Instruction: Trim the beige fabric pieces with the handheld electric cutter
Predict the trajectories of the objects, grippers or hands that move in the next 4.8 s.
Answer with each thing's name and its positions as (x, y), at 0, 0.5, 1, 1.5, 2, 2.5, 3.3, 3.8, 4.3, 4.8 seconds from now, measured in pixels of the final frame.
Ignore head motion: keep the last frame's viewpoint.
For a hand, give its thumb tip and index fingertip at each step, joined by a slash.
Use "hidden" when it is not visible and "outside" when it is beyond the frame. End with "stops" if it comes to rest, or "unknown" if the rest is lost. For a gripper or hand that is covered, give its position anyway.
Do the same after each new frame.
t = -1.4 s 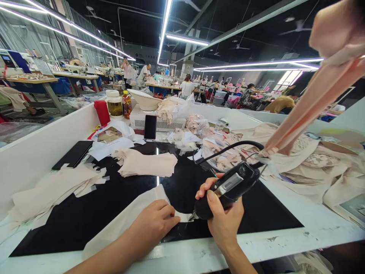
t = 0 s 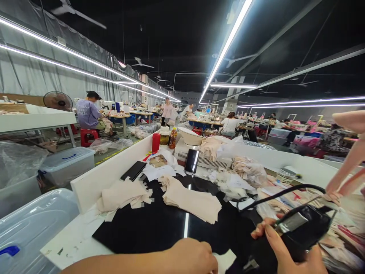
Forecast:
black handheld electric cutter: (298, 234) (298, 245) (295, 244) (287, 240) (271, 231) (255, 224) (261, 225) (263, 225) (260, 224) (260, 228)
beige fabric piece: (222, 263) (195, 272) (196, 268) outside outside outside stops
left hand: outside outside/(229, 268) outside/(234, 266) outside/(230, 256) outside/(225, 256) outside/(217, 258) outside/(211, 263) outside/(216, 262) outside/(205, 262) outside/(206, 263)
right hand: (261, 219)/(273, 224) (268, 229)/(279, 229) (267, 229)/(276, 229) (257, 227)/(270, 227) (245, 220)/(254, 221) (230, 217)/(244, 215) (233, 217)/(244, 217) (237, 217)/(250, 216) (234, 216)/(249, 214) (234, 221)/(248, 218)

